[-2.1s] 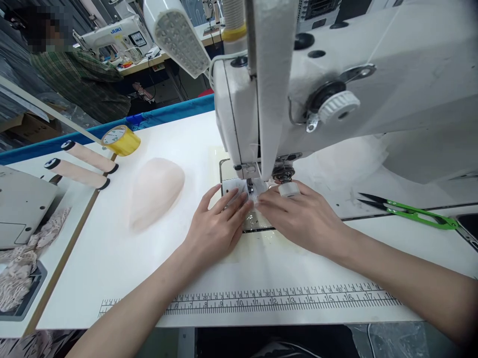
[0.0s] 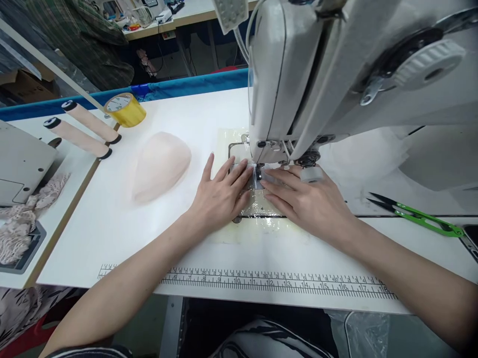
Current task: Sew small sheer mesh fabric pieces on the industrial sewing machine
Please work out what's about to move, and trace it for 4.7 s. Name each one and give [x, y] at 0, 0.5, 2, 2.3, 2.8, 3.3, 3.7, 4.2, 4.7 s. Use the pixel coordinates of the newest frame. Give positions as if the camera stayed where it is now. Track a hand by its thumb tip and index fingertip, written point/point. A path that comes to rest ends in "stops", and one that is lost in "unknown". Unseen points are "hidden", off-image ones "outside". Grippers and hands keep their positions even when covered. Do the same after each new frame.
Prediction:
sheer pale mesh fabric piece: [254, 183] [261, 191] [155, 196] [157, 154] [162, 165] stops
sheer pale mesh fabric piece: hidden hidden hidden hidden hidden hidden hidden [350, 158] [280, 262]
left hand: [251, 190]/[255, 168] [253, 203]/[264, 187] [84, 182]/[109, 192] [115, 126]/[130, 130] [122, 168]/[132, 149] [118, 164]/[126, 159] [139, 122]/[151, 120] [219, 222]/[247, 214] [307, 271]/[302, 243]
right hand: [270, 193]/[263, 182] [274, 205]/[264, 205] [155, 192]/[151, 163] [159, 158]/[162, 126] [171, 160]/[169, 136] [185, 168]/[171, 140] [208, 206]/[181, 180] [385, 155]/[354, 153] [300, 248]/[299, 255]

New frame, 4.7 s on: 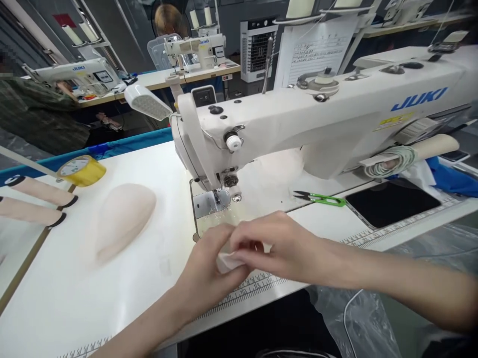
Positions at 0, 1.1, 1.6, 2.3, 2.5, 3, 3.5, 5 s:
sheer pale mesh fabric piece: [230, 262] [219, 263] [216, 278] [223, 246] [219, 244] [216, 236] [217, 238] [217, 248]
left hand: [253, 263]/[247, 242] [206, 225]/[197, 264] [190, 230]/[182, 272] [225, 231]/[214, 218] [218, 227]/[211, 224] [211, 224]/[216, 224] [210, 224]/[215, 226] [211, 228]/[215, 224]
right hand: [235, 243]/[237, 249] [223, 236]/[231, 249] [215, 238]/[220, 240] [216, 229]/[224, 232] [218, 222]/[223, 226] [219, 219]/[218, 217] [220, 221]/[219, 221] [227, 235]/[226, 237]

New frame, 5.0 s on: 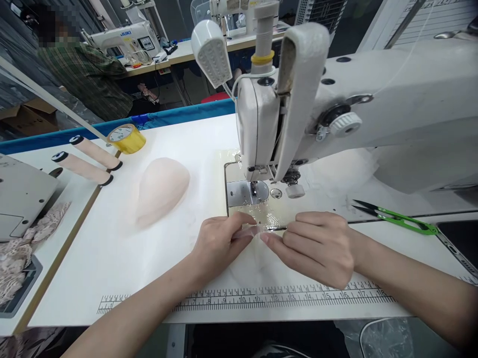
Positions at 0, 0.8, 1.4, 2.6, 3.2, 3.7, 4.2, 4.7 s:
sheer pale mesh fabric piece: [258, 249] [259, 233] [263, 234] [264, 223] [264, 218] [264, 214] [264, 219] [262, 210]
left hand: [252, 224]/[257, 221] [251, 222]/[253, 212] [259, 227]/[263, 211] [263, 222]/[263, 202] [264, 221]/[262, 200] [261, 219]/[259, 199] [250, 222]/[250, 224] [238, 208]/[255, 211]
right hand: [270, 237]/[269, 239] [260, 210]/[259, 215] [282, 193]/[288, 196] [279, 203]/[267, 196] [279, 202]/[265, 192] [282, 200]/[269, 194] [279, 223]/[284, 232] [282, 200]/[269, 202]

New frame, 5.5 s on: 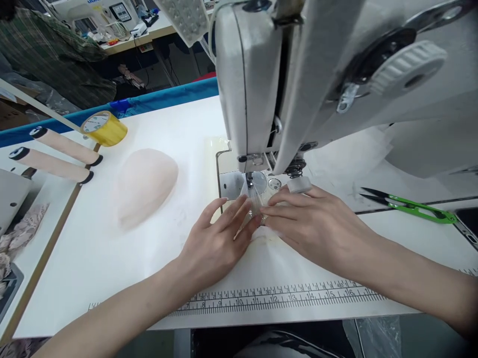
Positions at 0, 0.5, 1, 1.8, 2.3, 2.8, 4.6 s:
sheer pale mesh fabric piece: [257, 211] [255, 202] [252, 200] [255, 205] [253, 201] [251, 197] [250, 190]
left hand: [249, 230]/[261, 216] [246, 216]/[258, 203] [244, 206]/[251, 201] [246, 217]/[258, 208] [246, 208]/[256, 198] [243, 206]/[251, 199] [249, 201]/[247, 184]
right hand: [275, 214]/[273, 227] [276, 202]/[268, 213] [271, 196]/[258, 198] [274, 202]/[261, 210] [273, 193]/[260, 198] [265, 196]/[258, 195] unknown

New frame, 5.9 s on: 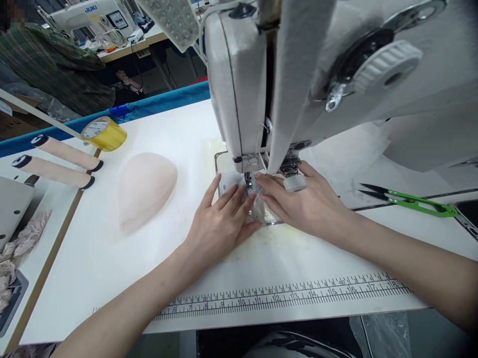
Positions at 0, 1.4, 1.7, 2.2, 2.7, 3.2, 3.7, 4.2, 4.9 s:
sheer pale mesh fabric piece: [255, 201] [251, 199] [252, 198] [251, 196] [250, 195] [249, 194] [249, 193] [248, 191] [245, 209]
left hand: [263, 221]/[257, 196] [247, 221]/[254, 203] [245, 221]/[253, 205] [244, 214]/[251, 199] [243, 212]/[254, 198] [248, 216]/[250, 201] [250, 215]/[249, 195] [249, 205]/[245, 183] [240, 213]/[228, 203]
right hand: [265, 190]/[262, 186] [267, 210]/[262, 216] [268, 212]/[264, 220] [268, 204]/[262, 212] [268, 201]/[258, 206] [267, 201]/[256, 204] [259, 201]/[259, 196] [260, 198]/[256, 188] [270, 228]/[261, 244]

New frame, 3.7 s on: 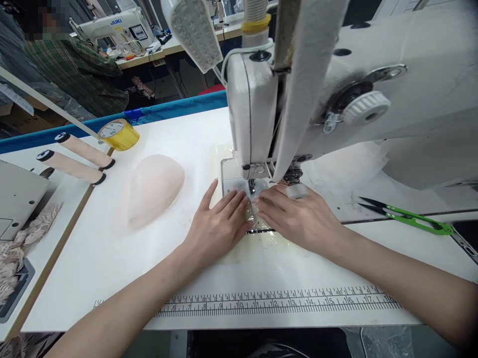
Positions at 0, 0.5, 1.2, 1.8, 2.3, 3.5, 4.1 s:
sheer pale mesh fabric piece: [252, 199] [252, 197] [248, 213] [255, 218] [256, 236] [257, 230] [257, 231]
left hand: [252, 219]/[253, 201] [252, 210]/[249, 189] [244, 217]/[233, 206] [242, 212]/[246, 212] [252, 228]/[253, 229] [245, 221]/[251, 225] [247, 222]/[245, 230]
right hand: [262, 207]/[262, 202] [263, 204]/[259, 194] [271, 232]/[262, 248] [260, 215]/[253, 206] [261, 216]/[259, 220] [266, 222]/[262, 223] [270, 222]/[260, 223]

